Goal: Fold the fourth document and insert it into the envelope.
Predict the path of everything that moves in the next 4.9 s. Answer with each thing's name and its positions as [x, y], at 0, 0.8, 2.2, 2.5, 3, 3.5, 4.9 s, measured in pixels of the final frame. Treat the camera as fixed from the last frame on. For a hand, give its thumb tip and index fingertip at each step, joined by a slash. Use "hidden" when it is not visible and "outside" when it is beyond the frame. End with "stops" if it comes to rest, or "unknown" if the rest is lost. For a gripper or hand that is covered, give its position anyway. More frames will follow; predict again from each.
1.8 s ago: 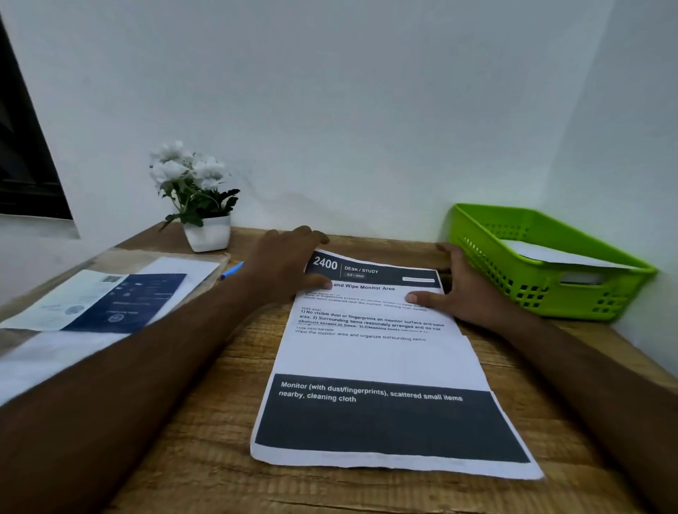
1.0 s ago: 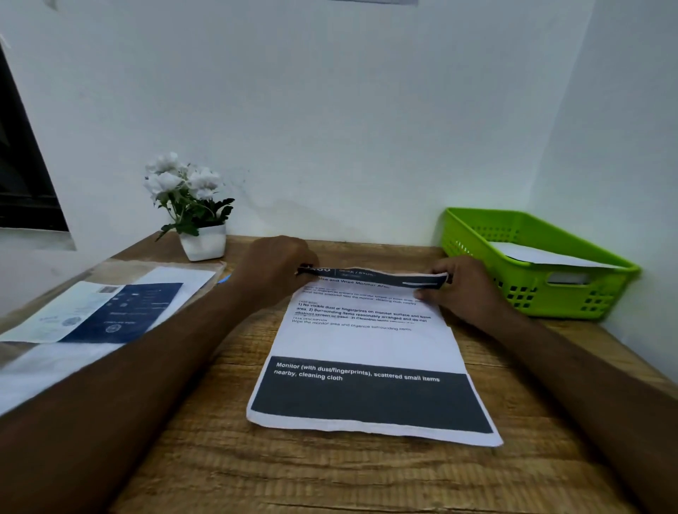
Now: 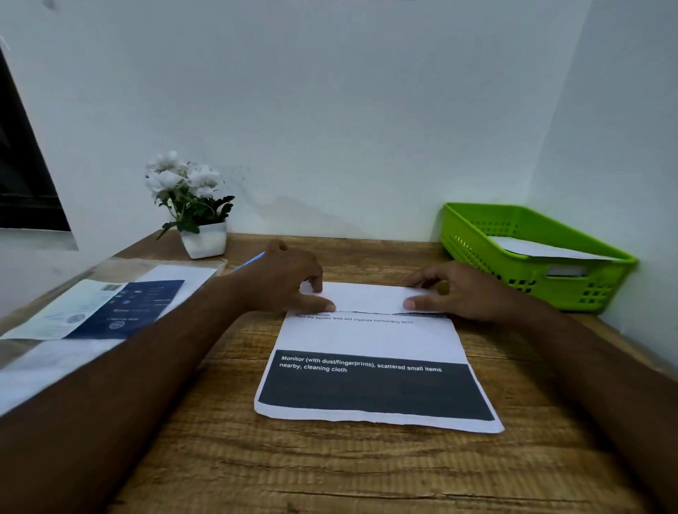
printed paper document: [373, 348] [377, 336] [373, 333] [375, 336] [375, 317] [370, 311] [363, 334]
left hand: [334, 305]/[317, 291] [339, 311]/[337, 261] [341, 321]/[329, 294] [339, 326]/[342, 287] [340, 314]/[331, 275] [331, 299]/[330, 289] [341, 343]/[347, 307]
right hand: [407, 304]/[402, 288] [410, 311]/[407, 261] [427, 296]/[413, 302] [413, 323]/[400, 287] [408, 309]/[410, 275] [426, 291]/[392, 292] [366, 347]/[353, 313]

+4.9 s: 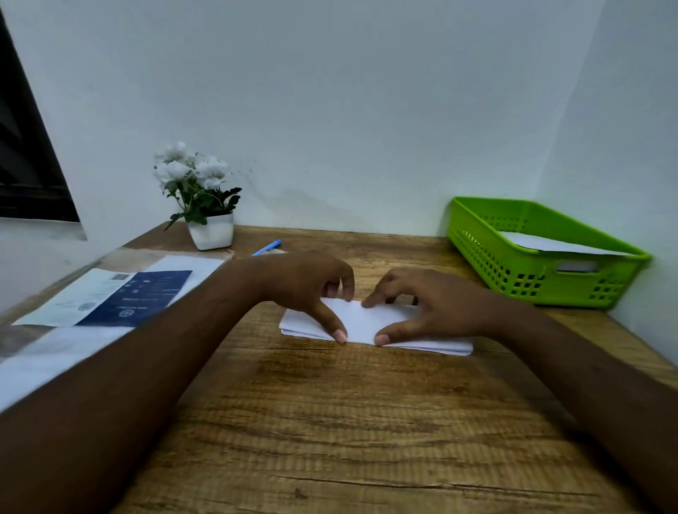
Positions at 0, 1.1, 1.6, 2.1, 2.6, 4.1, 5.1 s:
white envelope: [95, 334] [95, 334] [95, 334] [95, 334] [87, 338] [302, 280] [329, 236]
clear plastic sleeve with blue label: [110, 299] [110, 299] [110, 299] [110, 299] [130, 288] [101, 306] [101, 306]
left hand: [348, 335]/[354, 299] [310, 284]/[284, 275] [307, 293]/[290, 292] [70, 362]/[91, 313] [56, 317]/[56, 312] [125, 333]/[132, 298] [337, 267]/[326, 187]
right hand: [373, 339]/[359, 305] [408, 283]/[404, 291] [364, 293]/[359, 291] [160, 377]/[156, 359] outside [411, 261]/[400, 262] [408, 228]/[400, 227]

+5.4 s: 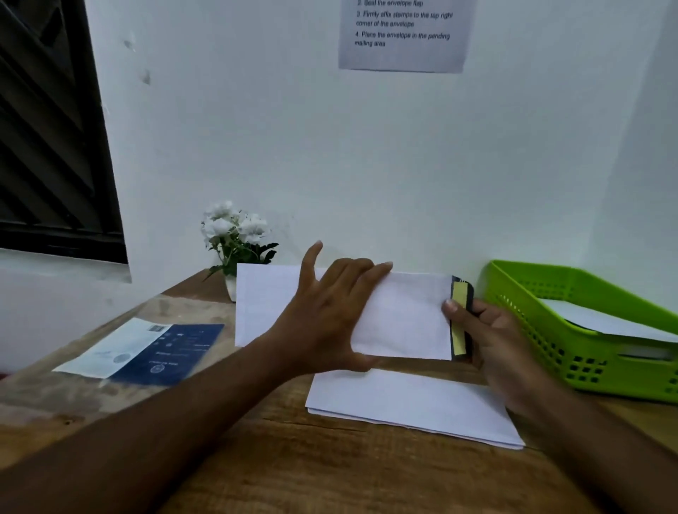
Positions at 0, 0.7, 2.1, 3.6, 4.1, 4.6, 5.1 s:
printed paper document: [413, 405] [413, 405] [446, 330] [408, 303] [442, 316] hidden hidden
white envelope: [355, 313] [353, 316] [272, 282] [299, 292] [331, 305] [340, 314] [348, 307]
left hand: [387, 360]/[379, 263] [375, 365]/[385, 278] [290, 319]/[302, 247] [326, 331]/[328, 254] [358, 350]/[362, 263] [371, 362]/[375, 273] [374, 354]/[372, 281]
right hand: [444, 303]/[429, 304] [430, 333]/[432, 320] [463, 336]/[454, 308] [473, 307]/[472, 307] [450, 316]/[450, 315] [442, 322]/[445, 319] [464, 308]/[447, 309]

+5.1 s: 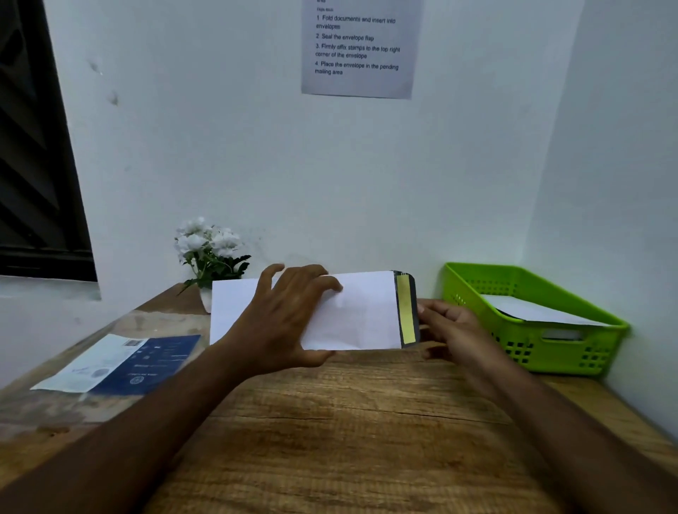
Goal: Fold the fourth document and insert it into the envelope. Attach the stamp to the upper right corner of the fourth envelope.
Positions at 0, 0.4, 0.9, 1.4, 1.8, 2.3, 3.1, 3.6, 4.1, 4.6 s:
white envelope: [316, 312] [305, 313] [304, 311] [346, 276] [388, 282] [378, 254] [355, 352] [359, 393] stops
left hand: [338, 351]/[335, 287] [338, 353]/[338, 288] [338, 354]/[344, 290] [368, 335]/[362, 298] [372, 318]/[382, 330] [291, 272]/[302, 256] [275, 349]/[278, 343] [270, 377]/[279, 357] [277, 380]/[291, 356] [283, 368]/[288, 345]
right hand: [415, 307]/[401, 308] [406, 318]/[394, 317] [397, 325]/[394, 320] [402, 309]/[421, 313] [373, 335]/[380, 334] [453, 276]/[465, 249] [439, 335]/[431, 305] [450, 384]/[436, 357] [449, 382]/[442, 355] [426, 396]/[414, 358]

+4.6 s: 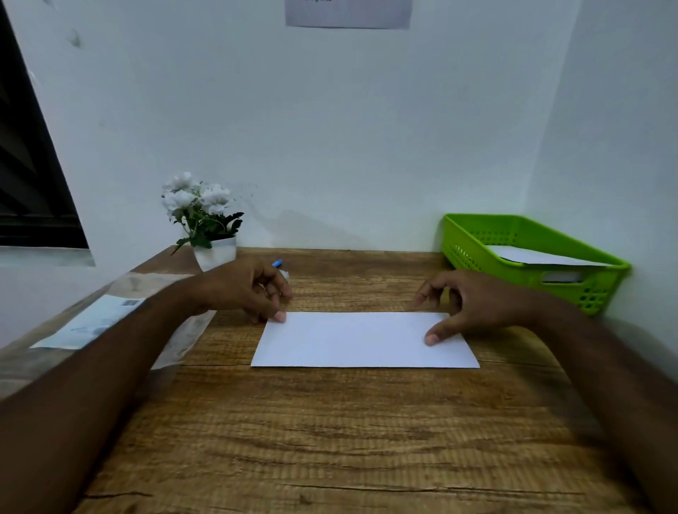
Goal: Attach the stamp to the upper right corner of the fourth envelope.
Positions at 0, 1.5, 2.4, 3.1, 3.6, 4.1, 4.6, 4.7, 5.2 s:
roll of stamps: [283, 277] [308, 265] [352, 292] [354, 296] [349, 292] [351, 296] stops
left hand: [284, 320]/[287, 299] [313, 283]/[312, 244] [349, 316]/[356, 273] [355, 326]/[363, 278] [358, 315]/[362, 275] [356, 319]/[361, 284] [357, 317]/[360, 282] [357, 315]/[361, 282] [357, 312]/[365, 285]
right hand: [426, 340]/[414, 307] [391, 288]/[391, 287] [369, 289]/[367, 280] [370, 283]/[371, 281] [363, 298]/[357, 270] [371, 298]/[367, 285] [373, 289]/[379, 288] [372, 292]/[373, 286] [374, 296]/[375, 294]

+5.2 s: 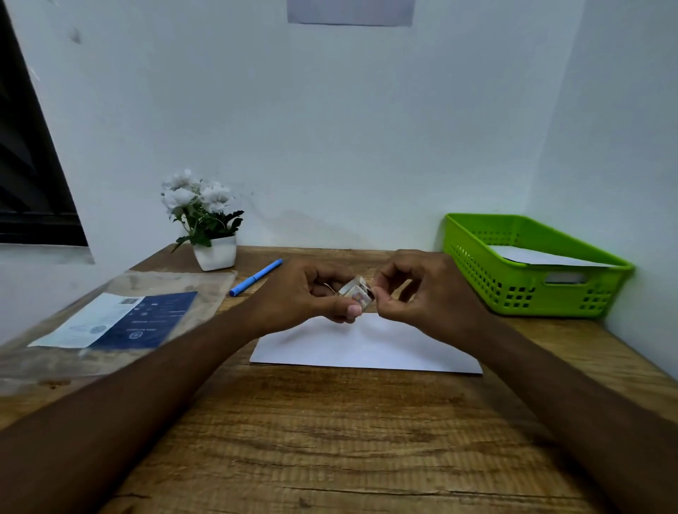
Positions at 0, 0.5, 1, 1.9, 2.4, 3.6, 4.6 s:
roll of stamps: [356, 294] [353, 292] [352, 292] [350, 302] [350, 299] [288, 285] [275, 286]
single postage stamp: hidden [367, 282] [365, 278] [368, 283] [371, 280] [391, 269] [378, 285]
left hand: [358, 311]/[366, 284] [358, 312]/[370, 274] [350, 316]/[366, 269] [353, 329]/[368, 279] [348, 323]/[370, 275] [281, 303]/[301, 267] [260, 290]/[289, 253]
right hand: [376, 295]/[376, 294] [373, 285]/[374, 287] [375, 274]/[377, 279] [368, 290]/[369, 284] [372, 283]/[374, 280] [389, 273]/[383, 270] [383, 291]/[378, 267]

